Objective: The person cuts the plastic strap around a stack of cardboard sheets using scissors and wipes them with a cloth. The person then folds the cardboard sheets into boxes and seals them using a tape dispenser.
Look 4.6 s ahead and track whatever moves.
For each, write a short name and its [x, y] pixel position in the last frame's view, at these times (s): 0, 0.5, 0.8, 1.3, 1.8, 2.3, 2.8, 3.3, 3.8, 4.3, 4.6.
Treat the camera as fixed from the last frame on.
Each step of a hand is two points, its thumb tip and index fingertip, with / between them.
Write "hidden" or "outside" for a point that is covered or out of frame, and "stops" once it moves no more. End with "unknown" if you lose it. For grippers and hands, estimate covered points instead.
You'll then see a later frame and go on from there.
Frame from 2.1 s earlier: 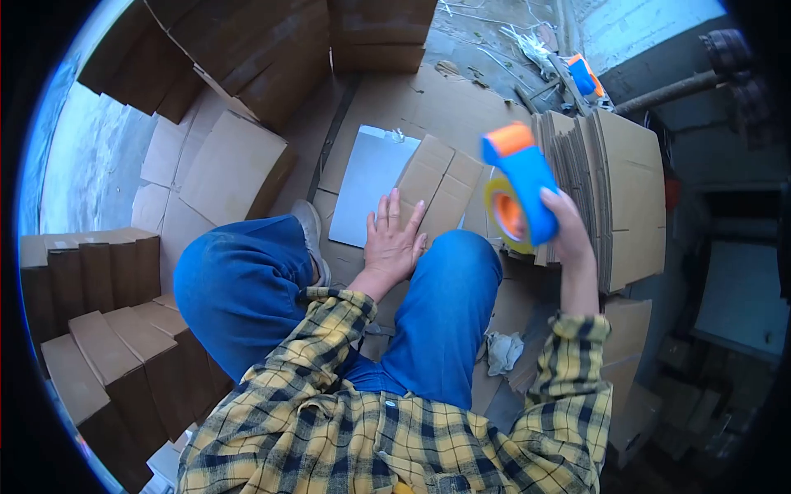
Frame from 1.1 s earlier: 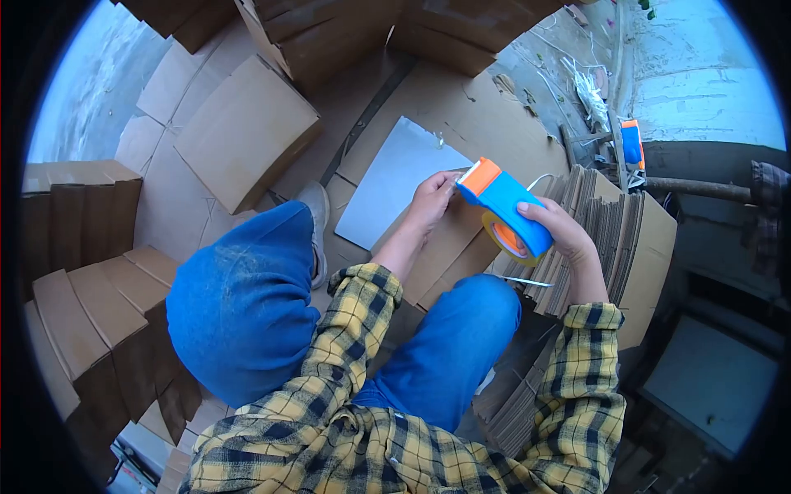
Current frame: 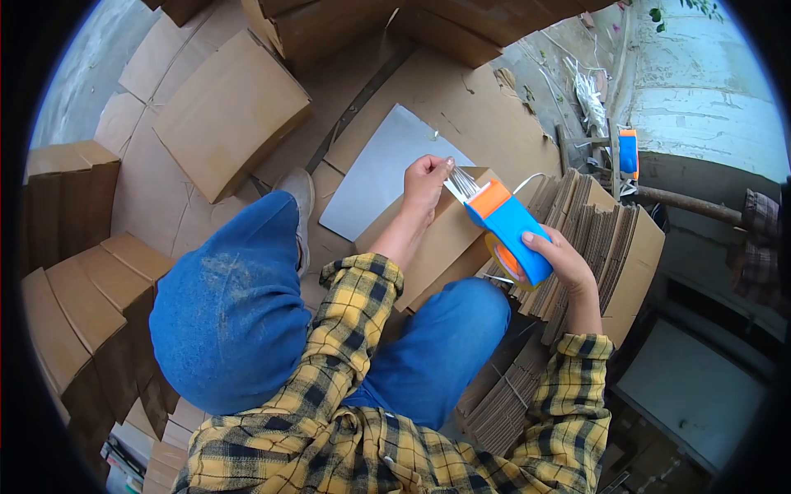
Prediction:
blue and orange tape dispenser: [509, 231] [510, 233] [510, 235] [513, 235] [512, 239] [515, 236] [517, 236] [527, 273] [529, 273] [525, 275] [532, 316]
small cardboard box: [440, 242] [440, 242] [437, 240] [438, 244] [447, 251] [460, 246] [460, 246] [472, 243] [487, 243] [490, 247] [493, 248]
left hand: [452, 157]/[451, 165] [461, 174]/[455, 180] [452, 177]/[441, 179] [472, 187]/[477, 180] [424, 258]/[417, 237] [435, 265]/[437, 230] [462, 259]/[475, 227] [462, 259]/[478, 230] [495, 254]/[512, 222] [494, 273]/[514, 223] unknown
right hand: [527, 235]/[515, 238] [527, 229]/[516, 239] [526, 226]/[517, 237] [529, 227]/[518, 240] [531, 230]/[517, 239] [535, 227]/[518, 231] [536, 230]/[519, 239] [545, 271]/[531, 272] [548, 268]/[533, 281] [547, 275]/[526, 283] [546, 319]/[538, 319]

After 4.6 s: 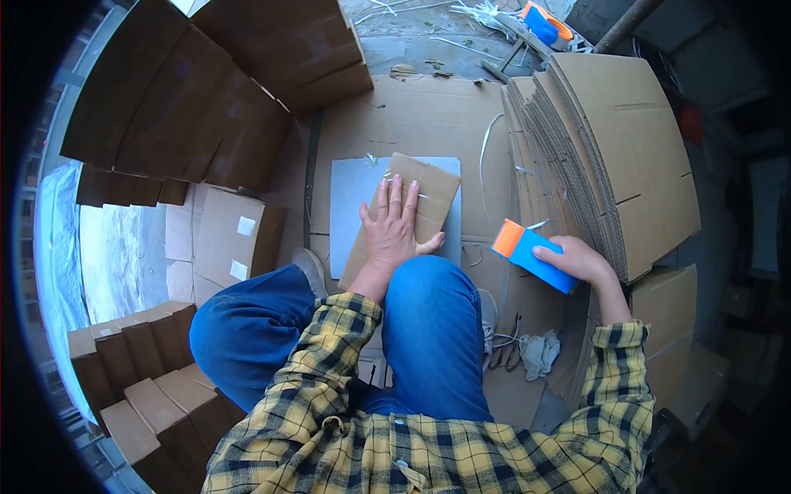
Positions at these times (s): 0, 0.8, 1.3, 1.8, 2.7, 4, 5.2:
blue and orange tape dispenser: [536, 256] [476, 243] [660, 222] [662, 201] [662, 201] [572, 319] [377, 296]
small cardboard box: [403, 218] [412, 214] [409, 219] [399, 222] [406, 214] [376, 227] [376, 227]
right hand: [534, 250]/[544, 256] [468, 228]/[474, 248] [668, 233]/[671, 242] [393, 193]/[395, 163] [450, 196]/[439, 201] [596, 380]/[590, 293] [366, 300]/[396, 288]

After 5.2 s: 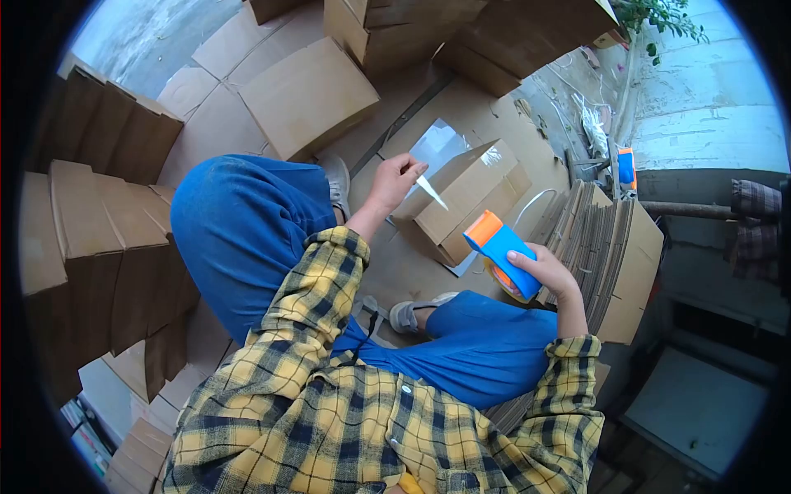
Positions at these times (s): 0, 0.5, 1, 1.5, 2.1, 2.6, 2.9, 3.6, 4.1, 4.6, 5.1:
blue and orange tape dispenser: [502, 256] [496, 253] [497, 255] [497, 255] [489, 257] [489, 257] [507, 281] [487, 268] [490, 282] [631, 299] [628, 303]
left hand: [425, 167]/[420, 172] [432, 188]/[426, 191] [425, 183]/[414, 168] [463, 210]/[457, 175] [473, 221]/[459, 173] [473, 221]/[462, 174] [473, 221]/[464, 173] [474, 221]/[463, 174] [474, 222]/[462, 175] [464, 202]/[443, 183] [455, 194]/[436, 198]
right hand: [510, 254]/[508, 258] [500, 246]/[500, 256] [500, 249]/[496, 257] [504, 251]/[499, 259] [495, 258]/[487, 258] [499, 260]/[485, 254] [513, 281]/[506, 282] [497, 259]/[482, 265] [489, 273]/[490, 278] [628, 294]/[633, 309] [474, 195]/[496, 178]

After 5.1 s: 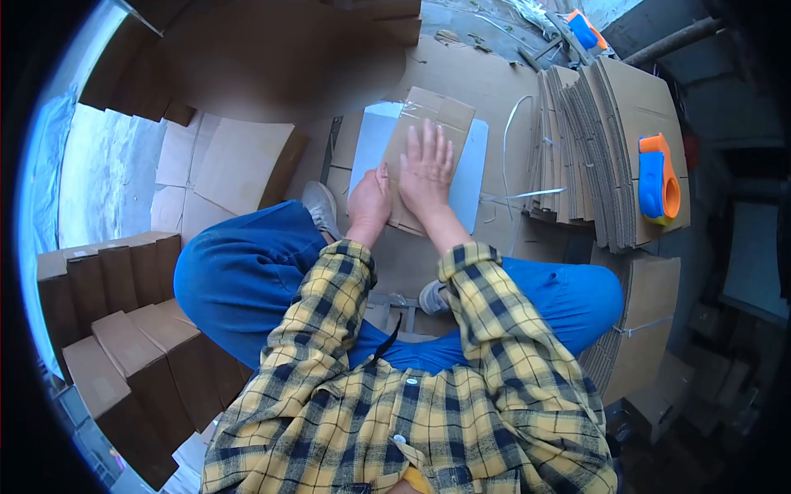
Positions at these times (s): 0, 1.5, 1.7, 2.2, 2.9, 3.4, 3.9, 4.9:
blue and orange tape dispenser: [658, 180] [658, 180] [658, 180] [658, 180] [627, 189] [473, 256] [435, 193] [415, 164]
small cardboard box: [424, 161] [428, 172] [429, 175] [429, 177] [421, 175] stops
left hand: [384, 169]/[378, 181] [367, 145]/[348, 132] [367, 148]/[351, 135] [365, 153]/[333, 139] [446, 170]/[445, 153] [415, 218]/[429, 223] [315, 158]/[323, 161] [359, 160]/[363, 170]
right hand: [401, 159]/[412, 129] [497, 150]/[485, 155] [495, 153]/[482, 151] [529, 145]/[547, 133] [636, 208]/[620, 186] [483, 288]/[484, 250] [439, 199]/[450, 187] [394, 158]/[433, 155]

